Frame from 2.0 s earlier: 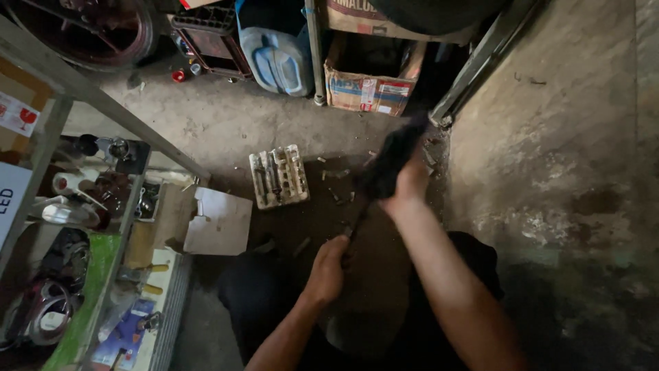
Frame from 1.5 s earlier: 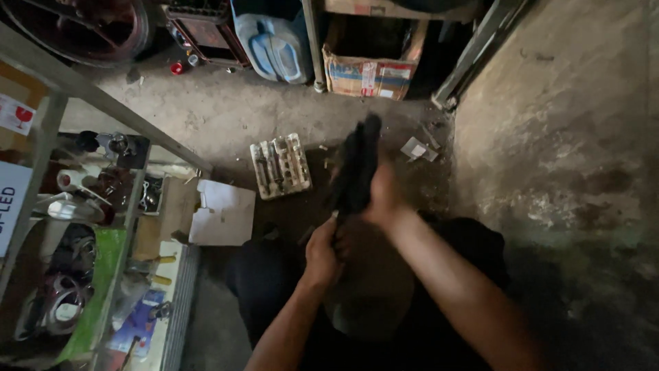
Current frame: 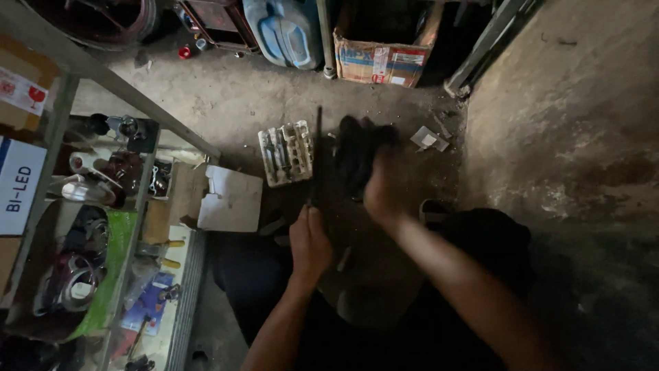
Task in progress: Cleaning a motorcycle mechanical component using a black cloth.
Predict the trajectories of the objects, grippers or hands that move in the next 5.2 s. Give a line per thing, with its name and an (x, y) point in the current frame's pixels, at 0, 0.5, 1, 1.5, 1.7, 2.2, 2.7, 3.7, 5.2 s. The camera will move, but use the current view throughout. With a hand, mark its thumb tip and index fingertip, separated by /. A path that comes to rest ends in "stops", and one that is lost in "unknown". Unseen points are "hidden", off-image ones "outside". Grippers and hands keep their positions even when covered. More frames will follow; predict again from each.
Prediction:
dark cleaning cloth: (356, 153) (360, 169) (384, 141) (368, 150) (369, 152) (371, 146) (390, 119) (366, 186) (346, 170)
long dark metal shaft: (316, 170) (340, 202) (355, 199) (349, 199) (351, 202) (354, 198) (353, 189) (284, 161) (347, 165)
left hand: (319, 217)/(316, 210) (339, 222)/(338, 237) (331, 238)/(337, 220) (333, 226)/(346, 231) (337, 224)/(342, 242) (344, 229)/(339, 242) (328, 234)/(321, 249) (281, 194)/(286, 179) (344, 191)/(341, 193)
right hand: (361, 167)/(354, 137) (362, 158)/(347, 156) (396, 125)/(367, 135) (373, 132)/(358, 139) (383, 120)/(368, 139) (393, 116)/(377, 132) (400, 109)/(406, 106) (356, 172)/(356, 169) (353, 158)/(329, 164)

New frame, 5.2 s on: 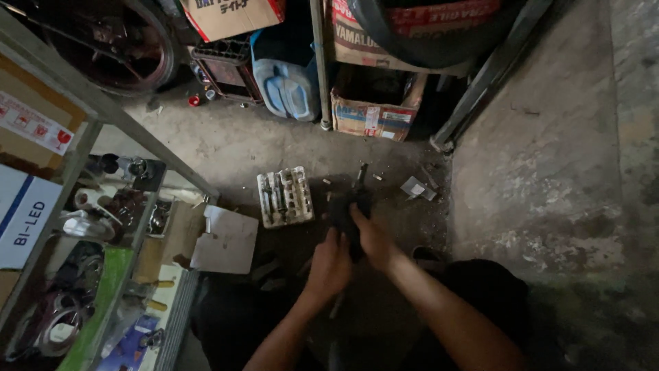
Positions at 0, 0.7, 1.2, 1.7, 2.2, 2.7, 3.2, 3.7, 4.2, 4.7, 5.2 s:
dark cleaning cloth: (347, 216) (342, 213) (381, 193) (395, 183) (385, 197) (367, 214) (371, 206) (392, 195) (380, 213) (376, 211) (396, 192)
long dark metal shaft: (348, 211) (345, 212) (340, 227) (343, 229) (340, 227) (336, 241) (339, 236) (334, 225) (340, 233) (336, 231) (334, 226)
left hand: (344, 236)/(341, 237) (341, 248)/(333, 239) (325, 250)/(322, 251) (323, 251)/(313, 257) (319, 249)/(309, 253) (329, 255)/(316, 258) (329, 251)/(321, 254) (317, 248)/(312, 254) (319, 252)/(311, 260) (316, 248)/(311, 254) (314, 246)/(307, 251)
right hand: (354, 205)/(331, 210) (344, 214)/(344, 218) (399, 180)/(385, 184) (408, 175)/(405, 173) (408, 193)/(406, 193) (363, 213)/(364, 209) (368, 201)/(372, 192) (401, 179)/(405, 191) (380, 199)/(378, 186) (369, 211)/(371, 195) (409, 212)/(409, 198)

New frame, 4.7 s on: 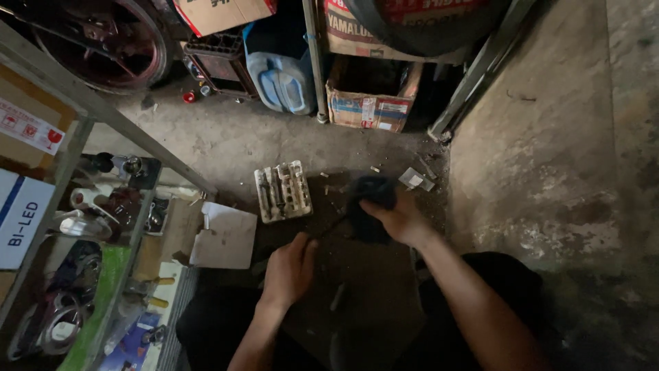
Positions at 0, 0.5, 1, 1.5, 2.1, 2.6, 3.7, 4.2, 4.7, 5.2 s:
dark cleaning cloth: (371, 204) (391, 185) (361, 207) (410, 173) (378, 194) (356, 205) (345, 238) (338, 241) (357, 229) (335, 245)
long dark metal shaft: (332, 226) (329, 220) (330, 236) (331, 222) (342, 226) (324, 205) (322, 226) (317, 223) (290, 212) (310, 218)
left hand: (312, 243)/(307, 249) (310, 242)/(303, 246) (320, 246)/(314, 246) (316, 240)/(312, 247) (328, 242)/(325, 246) (315, 230)/(334, 242) (321, 223)/(322, 220) (314, 216)/(313, 211) (283, 209)/(291, 204) (300, 208)/(301, 201)
right hand: (364, 204)/(365, 188) (404, 204)/(404, 191) (358, 207)/(357, 199) (418, 162)/(408, 177) (375, 185)/(373, 180) (378, 188)/(359, 191) (343, 245)/(335, 236) (334, 242)/(324, 233) (365, 222)/(360, 224) (332, 238)/(320, 225)

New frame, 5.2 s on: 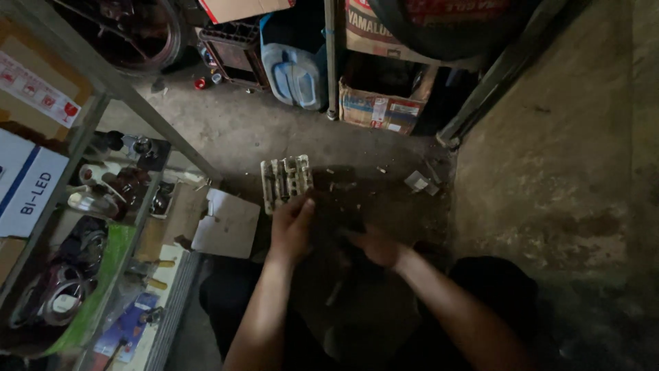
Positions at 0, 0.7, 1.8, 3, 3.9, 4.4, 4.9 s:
dark cleaning cloth: (344, 239) (331, 245) (365, 217) (368, 210) (369, 207) (369, 212) (373, 206)
long dark metal shaft: (321, 211) (298, 209) (294, 184) (360, 194) (356, 199) (353, 197) (360, 197)
left hand: (312, 200)/(313, 193) (290, 192)/(292, 191) (301, 198)/(304, 194) (346, 220)/(350, 237) (340, 226)/(340, 236) (336, 221)/(340, 231) (343, 223)/(343, 235)
right hand: (342, 232)/(330, 219) (325, 247)/(327, 241) (354, 216)/(357, 205) (379, 188)/(376, 187) (357, 213)/(358, 200) (358, 221)/(362, 201) (360, 208)/(371, 192)

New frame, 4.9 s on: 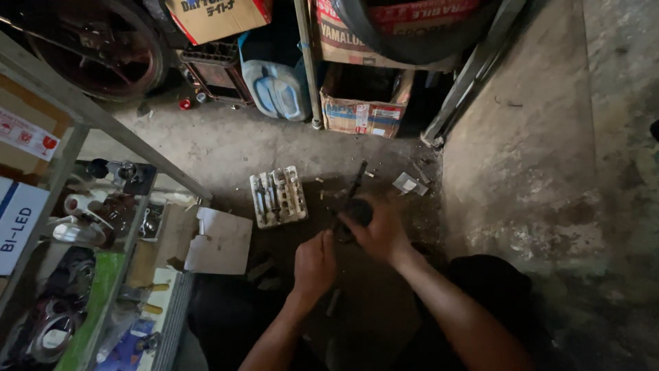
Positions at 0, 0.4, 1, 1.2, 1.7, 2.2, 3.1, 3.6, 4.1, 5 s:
dark cleaning cloth: (356, 213) (380, 192) (353, 228) (385, 202) (380, 214) (394, 208) (363, 249) (375, 254) (384, 221) (341, 251)
long dark metal shaft: (344, 206) (335, 200) (337, 207) (345, 208) (355, 230) (339, 227) (304, 219) (318, 219) (325, 216) (309, 224)
left hand: (329, 233)/(330, 245) (321, 229)/(326, 244) (324, 231)/(333, 246) (329, 231)/(336, 250) (346, 241)/(357, 258) (331, 244)/(324, 235) (295, 213)/(307, 206) (302, 205)/(315, 199) (332, 217)/(321, 201) (318, 226)/(311, 220)
right hand: (344, 217)/(353, 200) (365, 192)/(378, 188) (342, 229)/(348, 213) (381, 185)/(393, 177) (392, 207)/(373, 206) (390, 224)/(387, 214) (357, 242)/(351, 234) (368, 238)/(364, 240) (401, 202)/(382, 198) (346, 240)/(343, 233)

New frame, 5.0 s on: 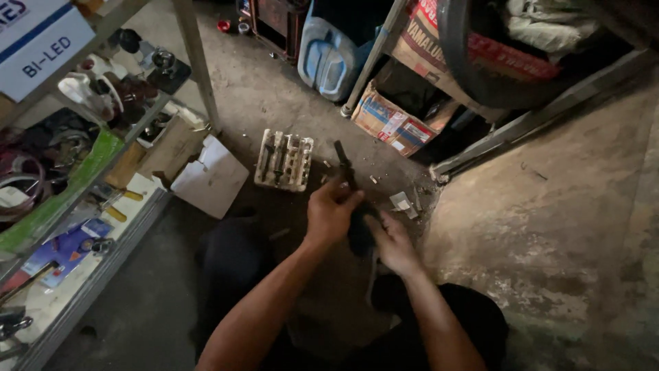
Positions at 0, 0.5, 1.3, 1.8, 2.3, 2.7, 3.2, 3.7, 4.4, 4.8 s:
dark cleaning cloth: (361, 229) (395, 232) (436, 210) (471, 201) (423, 210) (404, 208) (397, 215) (453, 199) (441, 198) (490, 199)
long dark metal shaft: (354, 191) (348, 186) (399, 249) (414, 236) (382, 203) (380, 204) (382, 200) (406, 229) (395, 222) (389, 208)
left hand: (363, 196)/(356, 188) (357, 188)/(354, 178) (399, 261)/(396, 252) (397, 250)/(390, 260) (371, 222)/(365, 238) (369, 220)/(366, 233) (367, 223)/(366, 227) (384, 239)/(374, 250) (386, 232)/(372, 220) (371, 218)/(360, 227)
right hand: (373, 221)/(369, 214) (392, 224)/(392, 218) (441, 205)/(440, 190) (496, 200)/(484, 185) (421, 209)/(444, 197) (398, 209)/(412, 195) (391, 216)/(402, 200) (479, 197)/(468, 182) (426, 204)/(450, 186) (475, 198)/(500, 192)

